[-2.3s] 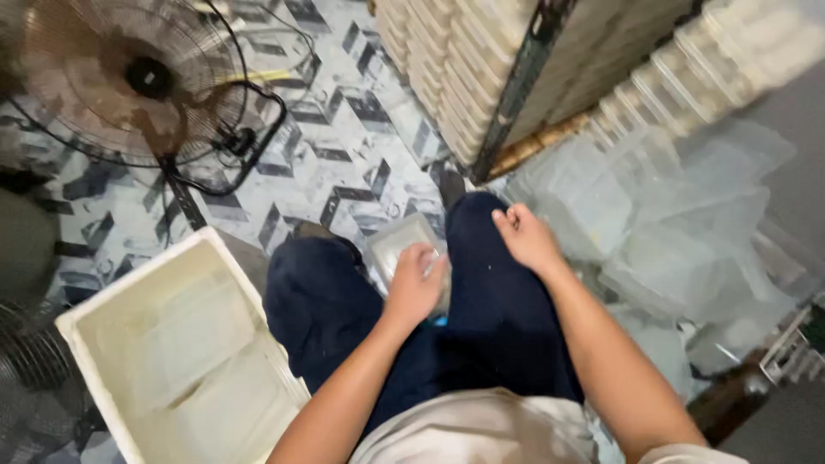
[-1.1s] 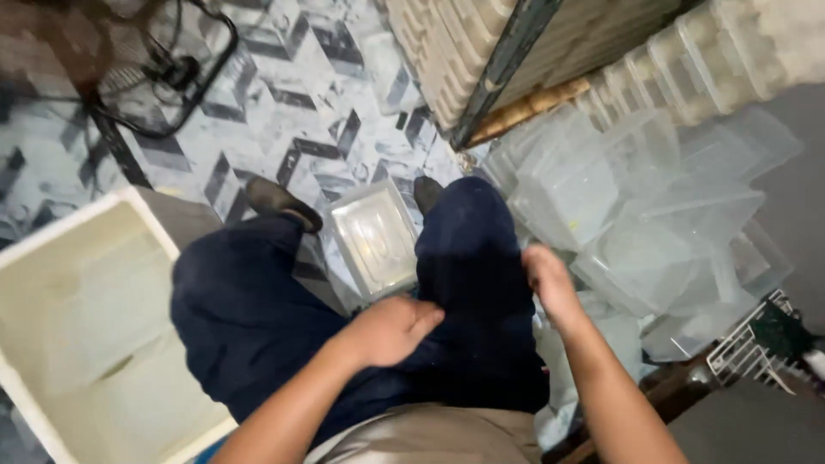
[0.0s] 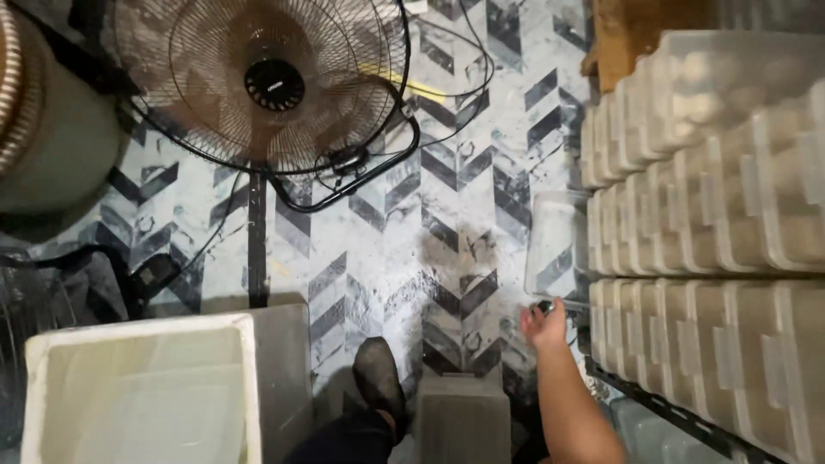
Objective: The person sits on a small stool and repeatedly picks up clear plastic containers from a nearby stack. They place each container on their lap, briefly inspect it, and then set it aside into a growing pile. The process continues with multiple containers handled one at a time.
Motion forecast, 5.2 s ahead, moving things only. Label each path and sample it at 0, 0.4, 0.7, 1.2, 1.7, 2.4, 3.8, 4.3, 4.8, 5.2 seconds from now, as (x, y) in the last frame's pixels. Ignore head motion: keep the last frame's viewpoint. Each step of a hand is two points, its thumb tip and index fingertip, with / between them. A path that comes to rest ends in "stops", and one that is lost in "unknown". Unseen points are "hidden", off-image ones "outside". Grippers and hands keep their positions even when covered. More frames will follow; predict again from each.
clear plastic container: (558, 245) (574, 258) (522, 335) outside outside outside outside stops
right hand: (560, 299)/(544, 303) (570, 314)/(566, 318) (545, 389)/(533, 385) outside outside/(544, 453) (500, 454)/(511, 462) outside outside outside outside

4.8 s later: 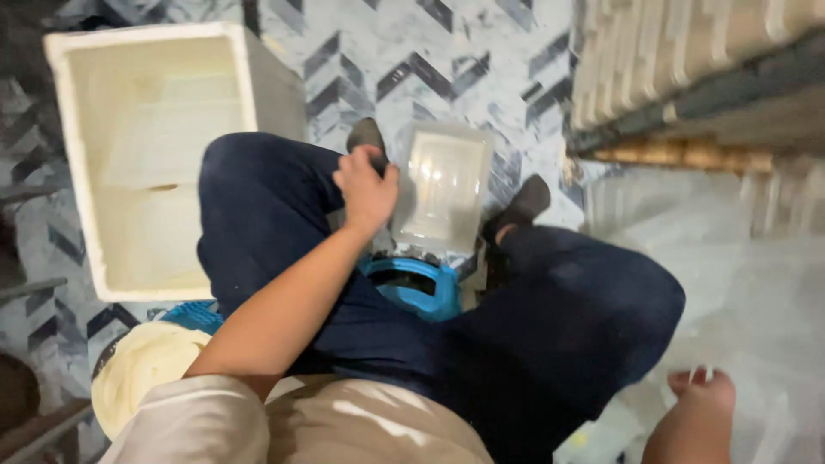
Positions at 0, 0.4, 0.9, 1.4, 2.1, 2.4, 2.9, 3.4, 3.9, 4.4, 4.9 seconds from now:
clear plastic container: hidden hidden hidden (670, 206) (434, 185) (431, 191) (427, 197) (418, 184) (418, 160) stops
clear plastic container: hidden hidden hidden hidden hidden hidden hidden hidden (733, 302) (744, 329) (578, 218)
left hand: (392, 167)/(374, 151) (381, 173)/(363, 155) (377, 181)/(363, 164) (376, 150)/(392, 141) (360, 148)/(355, 165) (369, 151)/(361, 166) (369, 156)/(366, 172) (380, 160)/(362, 164) (377, 144)/(364, 136) (378, 130)/(368, 119) (389, 98)/(415, 77)
right hand: (681, 230)/(673, 244) (699, 212)/(701, 216) (819, 365)/outside (637, 250)/(679, 246) (448, 179)/(462, 183) (454, 180)/(466, 182) (454, 184)/(468, 187) (505, 144)/(515, 129) (713, 317)/(744, 353) (749, 373)/(766, 385) (643, 247)/(689, 224)

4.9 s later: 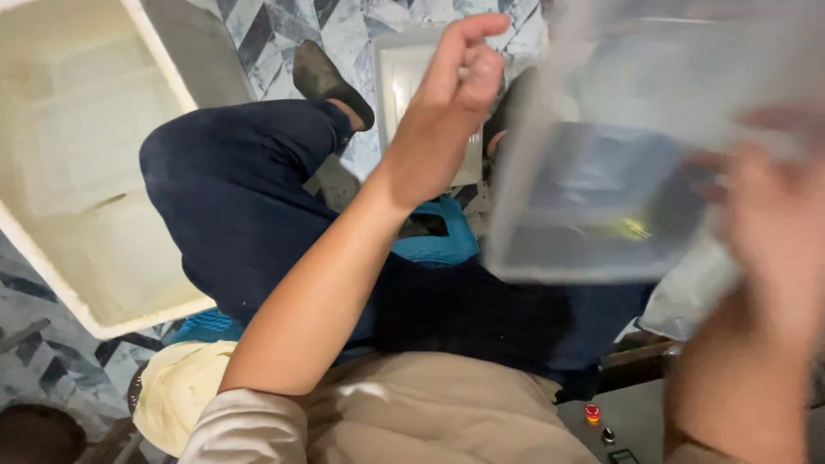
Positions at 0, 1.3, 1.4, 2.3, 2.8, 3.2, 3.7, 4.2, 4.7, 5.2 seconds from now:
clear plastic container: (657, 142) (445, 110) (446, 111) (443, 104) (440, 109) (436, 108) (439, 98) (434, 91) (434, 91) hidden
clear plastic container: hidden hidden hidden hidden hidden hidden hidden (719, 140) (619, 88) (431, 84)
left hand: (486, 72)/(496, 36) (393, 84)/(387, 92) (393, 81)/(385, 86) (389, 49)/(387, 34) (392, 122)/(380, 118) (388, 128)/(377, 124) (395, 108)/(384, 99) (387, 84)/(367, 52) outside (370, 32)/(366, 48)
right hand: (743, 159)/(794, 125) (491, 95)/(504, 97) (492, 96)/(506, 97) (489, 92)/(498, 94) (486, 89)/(497, 88) (483, 94)/(496, 91) (816, 94)/(784, 88) (710, 157)/(707, 154) (682, 84)/(704, 42) (483, 62)/(494, 62)

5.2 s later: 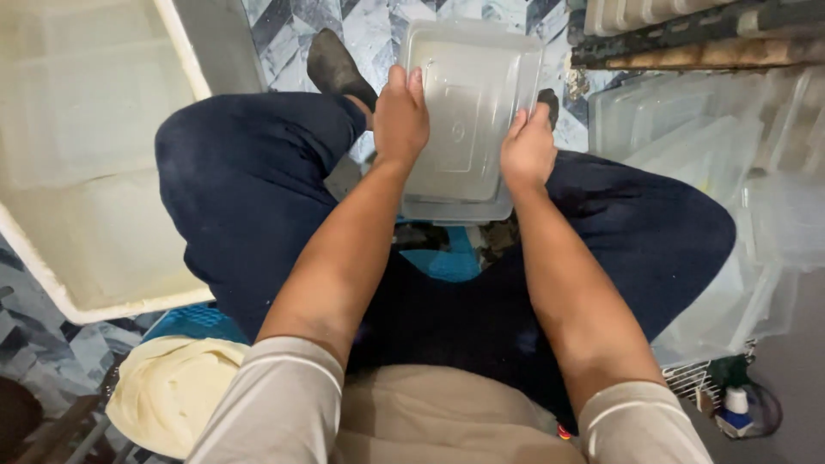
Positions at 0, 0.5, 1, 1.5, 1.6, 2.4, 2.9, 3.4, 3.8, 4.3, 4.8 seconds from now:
clear plastic container: (467, 121) (466, 117) (467, 126) (454, 109) (455, 106) (457, 87) (457, 87) hidden hidden hidden hidden
clear plastic container: hidden hidden hidden hidden hidden (706, 197) (763, 176) (491, 84) (483, 84) stops
left hand: (416, 68)/(408, 81) (418, 64)/(409, 78) (415, 68)/(409, 81) (404, 87)/(384, 86) (404, 90)/(383, 85) (399, 74)/(381, 63) (668, 201)/(635, 84) (423, 86)/(408, 36) (420, 82)/(408, 39) (418, 84)/(406, 38) (415, 87)/(403, 38)
right hand: (522, 108)/(532, 109) (521, 104)/(530, 109) (517, 111)/(529, 115) (759, 145)/(728, 117) (819, 173)/(787, 157) (659, 217)/(637, 201) (723, 249)/(737, 217) (541, 101)/(581, 65) (540, 76)/(564, 57) stops

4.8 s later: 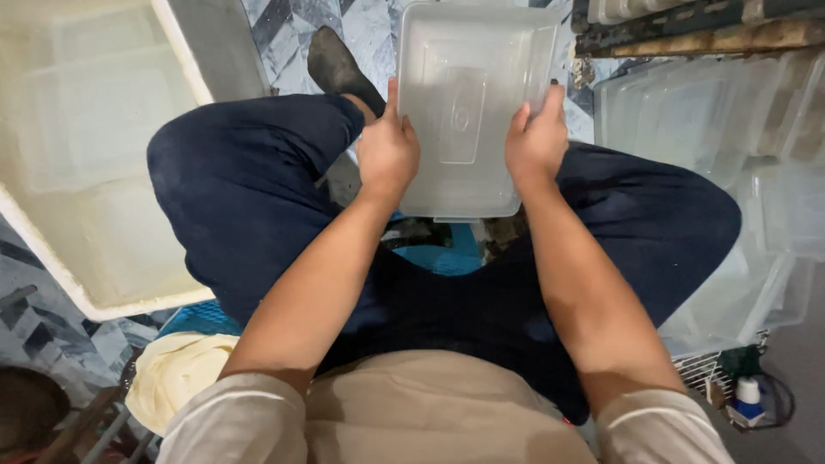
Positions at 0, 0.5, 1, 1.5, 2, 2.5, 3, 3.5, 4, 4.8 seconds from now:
clear plastic container: (472, 111) (467, 123) (460, 131) (455, 109) (453, 95) (453, 95) (453, 95) hidden hidden hidden
clear plastic container: hidden hidden hidden outside (713, 304) (708, 308) (782, 274) (472, 81) (468, 92) (492, 96)
left hand: (407, 124)/(393, 78) (408, 126)/(389, 84) (408, 67)/(401, 43) (421, 83)/(410, 74) (414, 77)/(400, 61) (435, 90)/(429, 74) (679, 331)/(634, 150) (416, 136)/(369, 61) (412, 137)/(371, 72) (419, 131)/(397, 70)
right hand: (526, 109)/(551, 89) (520, 122)/(550, 96) (525, 110)/(549, 86) (677, 175)/(699, 146) (713, 343)/(715, 363) (712, 386)/(722, 368) unknown

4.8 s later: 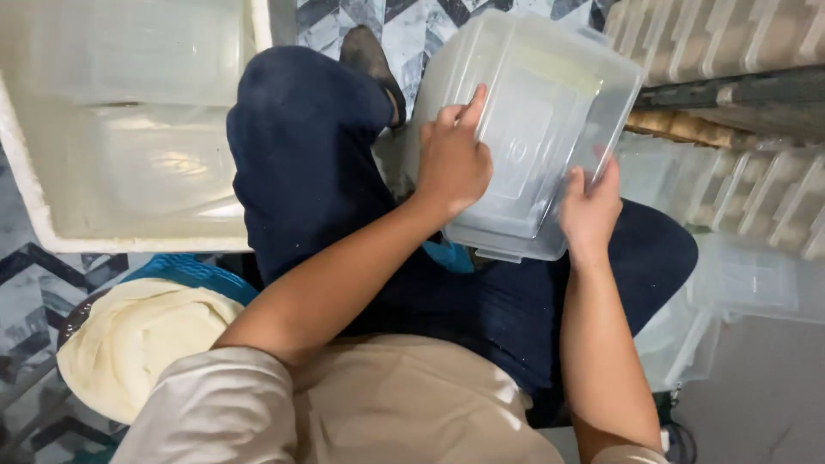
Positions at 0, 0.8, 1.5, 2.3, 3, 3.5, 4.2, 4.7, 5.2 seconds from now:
clear plastic container: (544, 139) (526, 138) (517, 133) (483, 136) (469, 146) (469, 146) hidden hidden hidden
clear plastic container: (657, 245) (657, 245) (657, 245) (651, 247) (779, 364) (538, 160) (521, 127) (524, 134) (543, 124)
left hand: (478, 149)/(481, 90) (475, 116)/(470, 67) (496, 78)/(482, 41) (486, 83)/(486, 49) (577, 189)/(591, 151) (465, 201)/(429, 116) (462, 157)/(417, 86) (443, 158)/(418, 88) (464, 148)/(431, 71)
right hand: (576, 173)/(601, 151) (571, 160)/(594, 151) (730, 274)/(749, 262) (618, 265)/(599, 253) outside (588, 155)/(599, 139) (565, 119)/(584, 102) (571, 118)/(602, 98) (601, 116)/(619, 86)

